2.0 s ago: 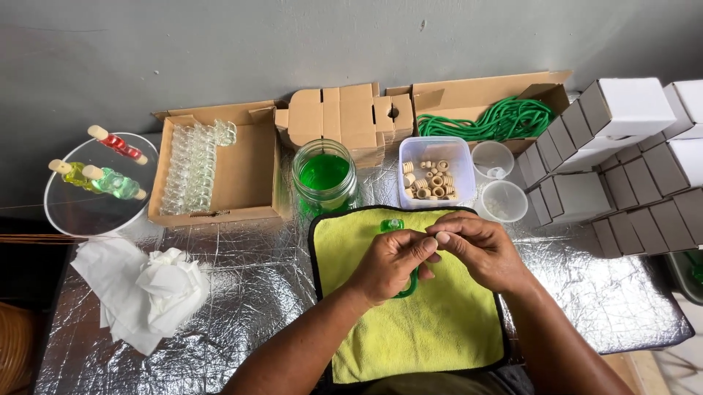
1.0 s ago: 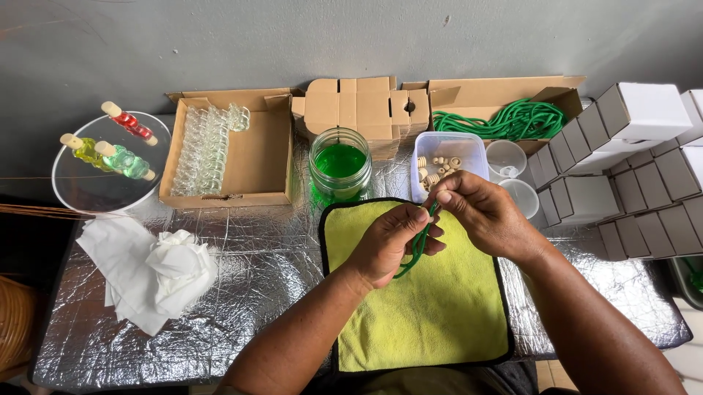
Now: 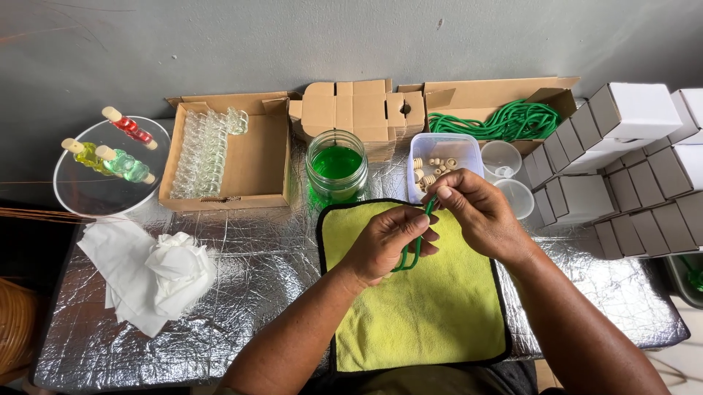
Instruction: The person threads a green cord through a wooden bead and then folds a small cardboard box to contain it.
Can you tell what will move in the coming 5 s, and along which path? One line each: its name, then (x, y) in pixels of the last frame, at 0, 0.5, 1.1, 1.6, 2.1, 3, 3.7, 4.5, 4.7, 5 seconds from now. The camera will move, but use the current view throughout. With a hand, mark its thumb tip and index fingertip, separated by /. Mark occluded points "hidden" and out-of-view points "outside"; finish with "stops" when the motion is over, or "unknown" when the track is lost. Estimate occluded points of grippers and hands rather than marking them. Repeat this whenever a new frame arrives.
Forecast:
green cord: (418, 244) (435, 225) (447, 236) (446, 235) (451, 240) (447, 251) (434, 266) (433, 271) (431, 273) (432, 278)
wooden bead cap: hidden (426, 219) (449, 241) (449, 242) (452, 251) (441, 236) (448, 223) (457, 226) (465, 229) (466, 233)
left hand: (428, 218)/(437, 221) (426, 221)/(440, 251) (449, 245)/(461, 249) (445, 244)/(458, 252) (452, 255)/(452, 269) (427, 265)/(417, 280) (405, 300)/(395, 306) (392, 317)/(377, 325) (389, 322)/(376, 328) (390, 328)/(373, 336)
right hand: (440, 189)/(430, 191) (457, 235)/(455, 238) (461, 277)/(454, 276) (470, 284)/(452, 269) (457, 263)/(441, 240) (454, 248)/(444, 244) (455, 253)/(445, 250) (459, 249)/(456, 255) (461, 248)/(453, 251) (462, 248)/(451, 243)

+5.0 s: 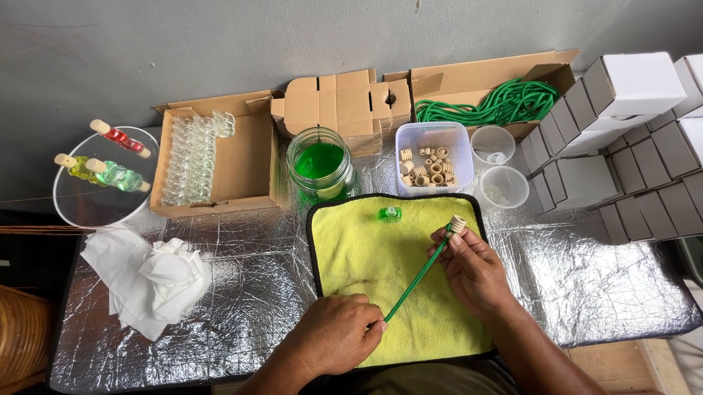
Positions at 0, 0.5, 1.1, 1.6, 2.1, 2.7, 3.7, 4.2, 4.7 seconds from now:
green cord: (423, 271) (439, 305) (458, 293) (440, 262) (462, 270) (460, 247) stops
wooden bead cap: (457, 224) (432, 251) (431, 246) (424, 256) (436, 233) (430, 193) (440, 199) stops
small bottle of green liquid: (390, 214) (390, 214) (390, 214) (390, 214) (390, 215) (416, 217) (431, 220) (427, 221) (425, 219)
left hand: (381, 323)/(367, 332) (444, 280)/(436, 242) (430, 246)/(433, 230) (423, 257)/(420, 224) (391, 231)/(388, 206) (429, 227)/(421, 220) (431, 225)/(436, 227) (449, 238)/(427, 209) (455, 233)/(436, 215)
right hand: (454, 240)/(442, 235) (441, 261)/(429, 259) (446, 254)/(438, 240) (426, 262)/(420, 243) (436, 239)/(431, 221) (439, 195)/(431, 178) (444, 201)/(436, 186) (443, 205)/(436, 188) (442, 207)/(436, 188)

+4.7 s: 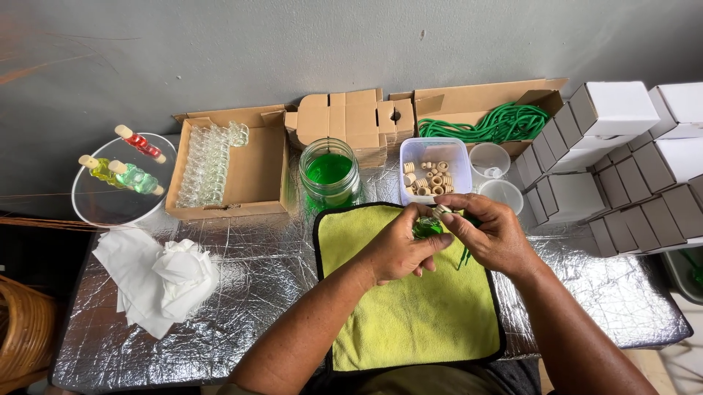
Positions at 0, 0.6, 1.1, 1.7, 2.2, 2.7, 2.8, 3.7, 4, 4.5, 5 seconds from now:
green cord: (465, 252) (468, 255) (468, 255) (471, 256) (470, 257) (472, 255) (472, 255) (470, 228) (469, 226) (464, 229) (431, 229)
wooden bead cap: (442, 212) (443, 211) (443, 214) (446, 212) (443, 216) (447, 212) (446, 212) (441, 219) (442, 218) (437, 218) (420, 225)
small bottle of green liquid: (427, 227) (428, 224) (428, 228) (435, 230) (431, 228) (436, 229) (436, 229) (429, 225) (428, 223) (425, 228) (411, 230)
left hand: (455, 239)/(437, 224) (439, 233)/(438, 213) (450, 241)/(425, 225) (433, 226)/(424, 218) (443, 236)/(429, 225) (435, 226)/(429, 214) (437, 229)/(432, 212) (445, 238)/(432, 216) (445, 236)/(431, 214) (436, 238)/(426, 219) (404, 253)/(394, 230)
right hand: (444, 215)/(438, 198) (446, 215)/(441, 197) (446, 217)/(438, 199) (448, 215)/(442, 197) (447, 218)/(439, 201) (450, 215)/(443, 198) (449, 216)/(441, 199) (438, 231)/(434, 199) (436, 227)/(434, 202) (438, 228)/(430, 200) (424, 233)/(413, 216)

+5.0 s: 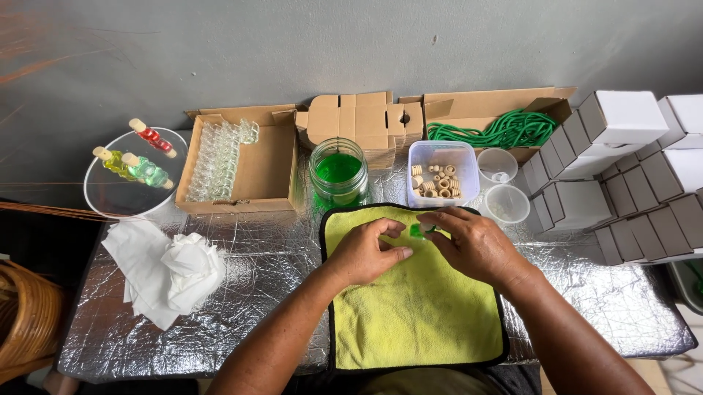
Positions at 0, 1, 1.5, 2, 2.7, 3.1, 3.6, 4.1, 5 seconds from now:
green cord: (437, 229) (442, 241) (447, 216) stops
wooden bead cap: (426, 225) (392, 188) (397, 193) stops
small bottle of green liquid: (417, 230) (387, 196) (395, 198) stops
foldable cardboard box blank: (358, 120) (358, 120) (358, 120) (349, 117) (349, 117) (349, 113) (342, 97) (407, 196) (410, 276)
left hand: (410, 252)/(400, 230) (401, 259)/(400, 241) (307, 138)/(296, 129) (316, 145)/(300, 113) (320, 142)/(300, 111) (315, 126)/(299, 109) (311, 102)/(295, 92) (328, 196)/(327, 167) (376, 258)/(375, 238)
right hand: (430, 233)/(419, 216) (395, 198)/(390, 184) (387, 177)/(388, 168) (378, 147)/(375, 143) (381, 144)/(375, 135) (375, 126)/(377, 130) (388, 103)/(384, 105) (469, 187)/(465, 193) (447, 262)/(449, 231)

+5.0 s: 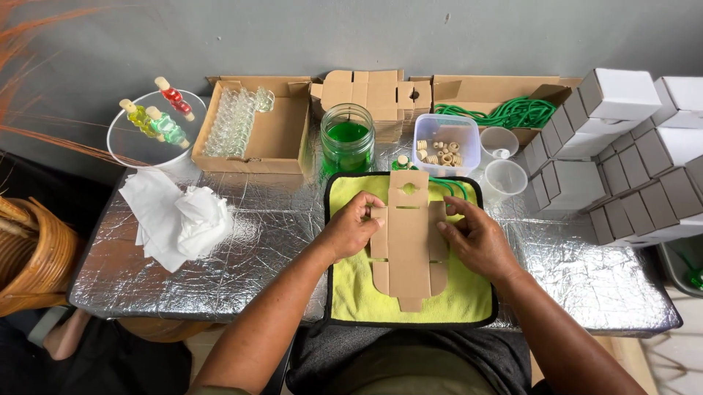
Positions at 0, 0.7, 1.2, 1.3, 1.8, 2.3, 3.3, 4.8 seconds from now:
left hand: (378, 223)/(378, 205) (377, 227)/(382, 213) (381, 222)/(388, 201) (381, 221)/(390, 202) (391, 222)/(397, 197) (392, 231)/(396, 204) (389, 227)/(390, 205) (395, 219)/(395, 194)
right hand: (444, 227)/(449, 198) (435, 228)/(436, 200) (432, 231)/(432, 205) (431, 231)/(432, 205) (443, 233)/(442, 201) (440, 230)/(435, 223) (425, 221)/(420, 200) (427, 203)/(427, 193)

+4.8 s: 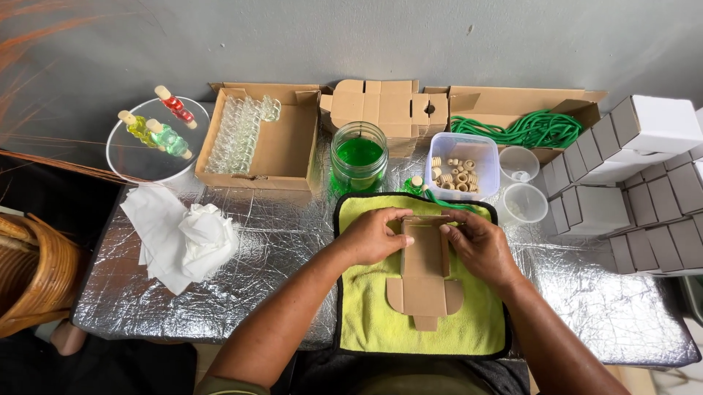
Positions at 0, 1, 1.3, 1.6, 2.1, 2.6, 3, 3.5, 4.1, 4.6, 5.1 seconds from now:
left hand: (407, 243)/(407, 214) (406, 242)/(405, 218) (410, 236)/(408, 215) (411, 238)/(412, 218) (413, 234)/(413, 217) (414, 240)/(410, 222) (411, 239)/(410, 227) (408, 234)/(409, 224) (407, 232)/(408, 223) (406, 229)/(404, 226) (405, 232)/(401, 229)

